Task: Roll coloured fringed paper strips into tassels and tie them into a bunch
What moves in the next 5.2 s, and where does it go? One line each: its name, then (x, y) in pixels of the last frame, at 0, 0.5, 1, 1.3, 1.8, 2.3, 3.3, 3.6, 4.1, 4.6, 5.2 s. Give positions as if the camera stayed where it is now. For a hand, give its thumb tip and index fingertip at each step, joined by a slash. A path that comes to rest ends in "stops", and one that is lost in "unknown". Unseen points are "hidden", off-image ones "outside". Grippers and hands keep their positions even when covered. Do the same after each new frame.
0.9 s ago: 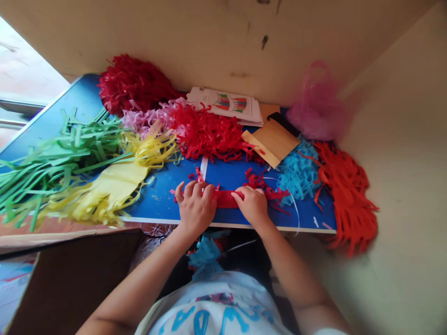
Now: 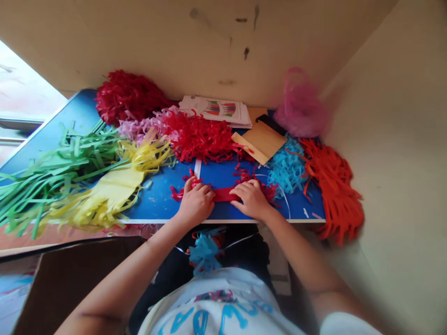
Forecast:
red fringed paper strip: (223, 195) (223, 192) (223, 190) (222, 193) (220, 196) (219, 197) (217, 197) (217, 197) (219, 195) (224, 244) (227, 243)
left hand: (212, 199)/(215, 198) (215, 190)/(210, 197) (215, 192)/(220, 194) (218, 192)/(220, 195) (206, 200)/(210, 201) (208, 197)/(205, 201) (207, 200)/(208, 202) (210, 196)/(207, 199) (214, 197)/(217, 200) (217, 245)/(228, 246) (224, 238)/(228, 238)
right hand: (233, 199)/(231, 195) (232, 188)/(236, 192) (231, 191)/(230, 190) (227, 192)/(226, 192) (234, 193)/(235, 195) (233, 192)/(235, 194) (227, 196)/(228, 197) (227, 193)/(228, 195) (223, 196)/(225, 199) (224, 240)/(221, 238) (231, 240)/(234, 238)

